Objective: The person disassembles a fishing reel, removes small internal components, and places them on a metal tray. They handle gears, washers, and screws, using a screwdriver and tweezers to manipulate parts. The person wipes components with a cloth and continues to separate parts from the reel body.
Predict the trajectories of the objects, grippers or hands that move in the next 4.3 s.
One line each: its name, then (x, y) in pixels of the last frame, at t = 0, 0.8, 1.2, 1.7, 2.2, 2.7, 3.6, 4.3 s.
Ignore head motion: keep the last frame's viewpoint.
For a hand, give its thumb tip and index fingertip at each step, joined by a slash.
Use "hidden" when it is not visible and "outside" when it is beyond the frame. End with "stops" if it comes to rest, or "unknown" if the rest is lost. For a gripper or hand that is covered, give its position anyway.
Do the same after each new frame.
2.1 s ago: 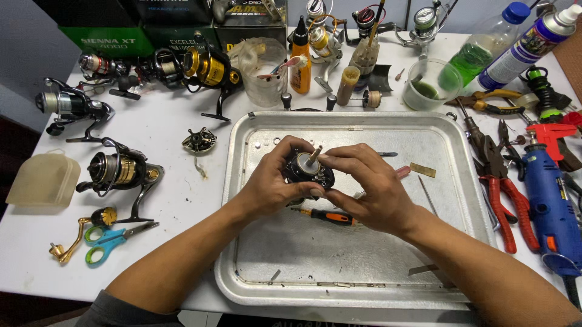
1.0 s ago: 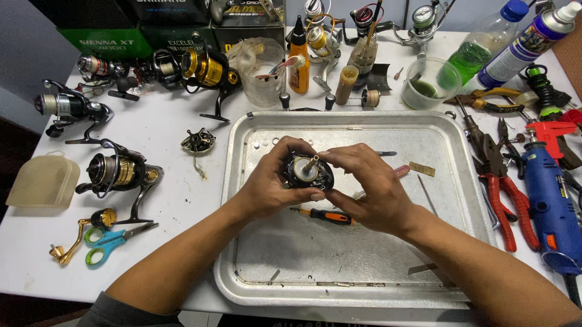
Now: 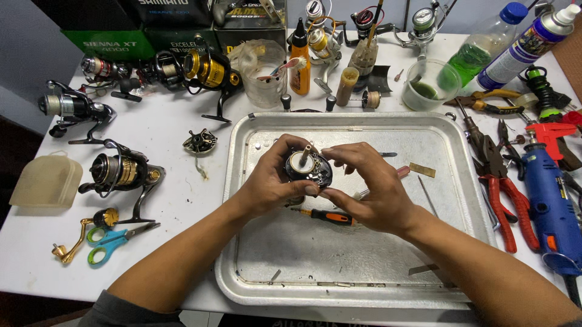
round gray metal gear disc: (301, 163) (302, 160) (320, 177) (324, 179) (325, 177) stops
left hand: (317, 191)/(312, 151) (319, 185)/(305, 147) (325, 192)/(316, 154) stops
right hand: (323, 190)/(325, 151) (316, 193)/(326, 158) (323, 193)/(325, 153) (320, 192)/(318, 164) (322, 189)/(323, 162) (326, 189)/(328, 162) stops

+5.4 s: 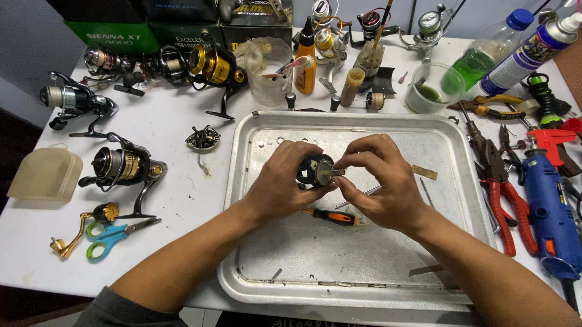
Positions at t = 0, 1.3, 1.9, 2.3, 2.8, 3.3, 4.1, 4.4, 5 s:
black baitcasting reel body: (315, 171) (314, 169) (290, 141) (281, 132) (263, 120) (236, 132) (239, 133) (254, 141) (274, 172)
oval reel side cover: hidden hidden (288, 195) (288, 195) (288, 195) (288, 195) (288, 195) (288, 195) (333, 179)
round gray metal gear disc: (325, 172) (323, 168) (286, 135) (274, 127) (256, 116) (230, 130) (233, 130) (250, 137) (274, 169)
left hand: (333, 185)/(322, 150) (331, 182)/(319, 147) (309, 151)/(289, 127) (296, 142)/(278, 116) (283, 133)/(257, 105) (257, 145)/(232, 116) (259, 146)/(236, 118) (273, 155)/(253, 124) (287, 196)/(282, 155)
right hand: (334, 175)/(336, 164) (366, 144)/(360, 144) (384, 186)/(389, 173) (391, 194)/(387, 186) (377, 200)/(378, 192) (276, 155)/(287, 148) (323, 182)/(319, 173) (297, 191)/(294, 179) (345, 164)/(338, 165)

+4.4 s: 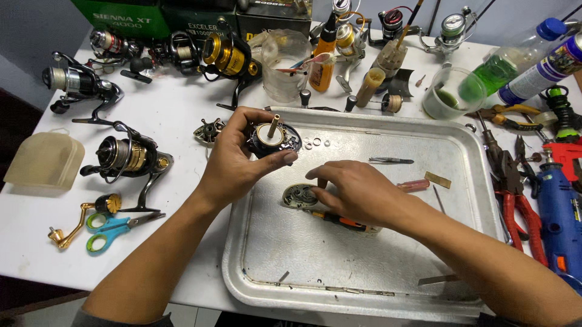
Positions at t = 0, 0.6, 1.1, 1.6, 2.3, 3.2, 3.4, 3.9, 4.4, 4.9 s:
black baitcasting reel body: (275, 139) (292, 173) (299, 199) (297, 210) stops
oval reel side cover: (300, 196) (353, 183) (355, 190) (373, 150) (385, 140) stops
round gray metal gear disc: (270, 134) (292, 170) (298, 199) (289, 206) stops
left hand: (293, 155)/(274, 121) (306, 199)/(301, 156) (305, 223)/(310, 184) (302, 238)/(304, 193) (299, 253)/(314, 193) (295, 248)/(308, 203) (294, 248)/(308, 201) (288, 238)/(308, 186) (284, 212)/(295, 168) (285, 199)/(290, 164)
right hand: (311, 193)/(308, 179) (367, 168)/(357, 169) (367, 172)/(355, 175) (389, 140)/(380, 139) (400, 132)/(394, 129) (396, 170)/(396, 159) (409, 144)/(411, 135) (423, 160)/(425, 157) (416, 156)/(411, 144) (395, 170)/(389, 157)

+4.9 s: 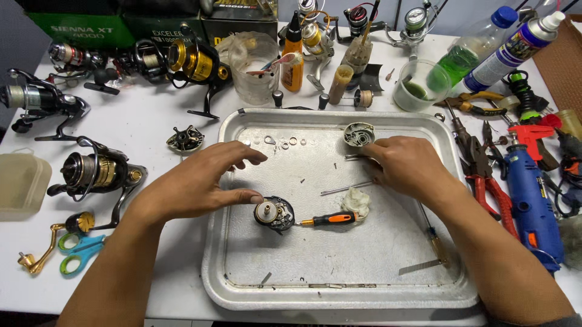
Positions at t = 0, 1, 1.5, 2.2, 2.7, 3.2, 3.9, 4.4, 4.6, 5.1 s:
metal tweezers: (361, 157) (313, 172) (298, 170) (240, 163) (341, 162) (334, 165) (231, 162) (259, 143) (315, 160) (365, 183)
left hand: (260, 202)/(264, 166) (248, 177)/(244, 148) (240, 165)/(233, 140) (226, 138)/(217, 124) (243, 146)/(235, 134) (237, 143)/(228, 131) (227, 137)/(219, 125) (231, 144)/(224, 129) (245, 226)/(256, 160) (269, 241)/(282, 202)
right hand: (370, 164)/(364, 151) (327, 172)/(327, 168) (307, 171)/(311, 167) (249, 160)/(253, 158) (349, 163)/(354, 160) (346, 168)/(349, 165) (238, 156)/(248, 154) (267, 148)/(272, 139) (324, 164)/(327, 157) (371, 189)/(374, 180)

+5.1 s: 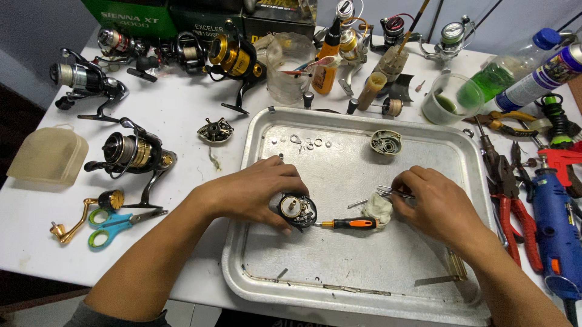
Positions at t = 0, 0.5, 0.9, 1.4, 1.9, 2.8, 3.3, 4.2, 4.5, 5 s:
black baitcasting reel body: (296, 210) (303, 186) (311, 194) (310, 194) (324, 192) (322, 195) (326, 195) (321, 193) stops
round gray metal gear disc: (291, 206) (294, 184) (304, 194) (305, 196) (320, 194) (323, 196) (330, 196) (338, 192) (350, 172) (359, 155)
metal tweezers: (387, 191) (404, 185) (422, 190) (436, 182) (442, 182) (455, 181) stops
red-handled screwdriver: (362, 203) (393, 196) (419, 190) (425, 182) (429, 176) (448, 186) stops
left hand: (290, 237)/(305, 200) (301, 210)/(310, 172) (310, 220)/(317, 182) (312, 221)/(316, 184) (331, 218)/(331, 182) (328, 219)/(332, 175) (329, 218)/(335, 177) (325, 217)/(331, 178) (323, 217)/(330, 179) (322, 217)/(330, 170)
right hand: (393, 198)/(397, 189) (404, 194)/(409, 185) (433, 200)/(435, 190) (435, 195)/(441, 177) (417, 182)/(428, 162) (326, 210)/(327, 183) (326, 208)/(327, 183) (333, 204)/(336, 181) (350, 185)/(351, 160) (356, 163)/(361, 142)

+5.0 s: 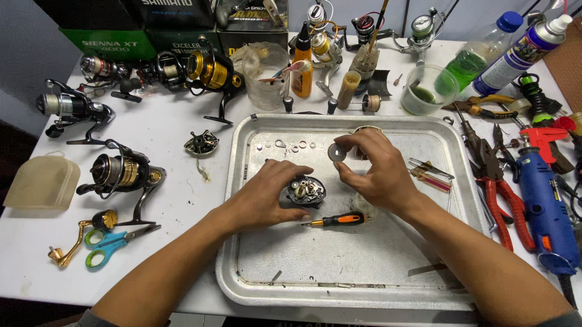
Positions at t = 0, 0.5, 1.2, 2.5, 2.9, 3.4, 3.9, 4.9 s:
oval reel side cover: (368, 132) (368, 132) (368, 132) (368, 132) (368, 132) (366, 136) (425, 151) (433, 149)
round gray metal gear disc: (336, 153) (335, 155) (324, 169) (288, 163) (286, 161) (285, 154) (285, 154) (299, 167)
metal tweezers: (431, 168) (431, 168) (431, 168) (415, 154) (401, 135) (419, 131) (437, 127) (334, 161)
left hand: (308, 216)/(312, 170) (302, 190)/(302, 150) (311, 171)/(312, 149) (277, 170)/(288, 148) (278, 167)/(284, 148) (277, 158)/(281, 139) (276, 158)/(281, 138) (303, 180)/(296, 154)
right hand: (334, 160)/(337, 140) (334, 163)/(332, 141) (326, 181)/(325, 155) (422, 165)/(429, 162) (407, 143)/(404, 133) (366, 151)/(367, 123) (420, 151)/(433, 120) (335, 165)/(328, 152)

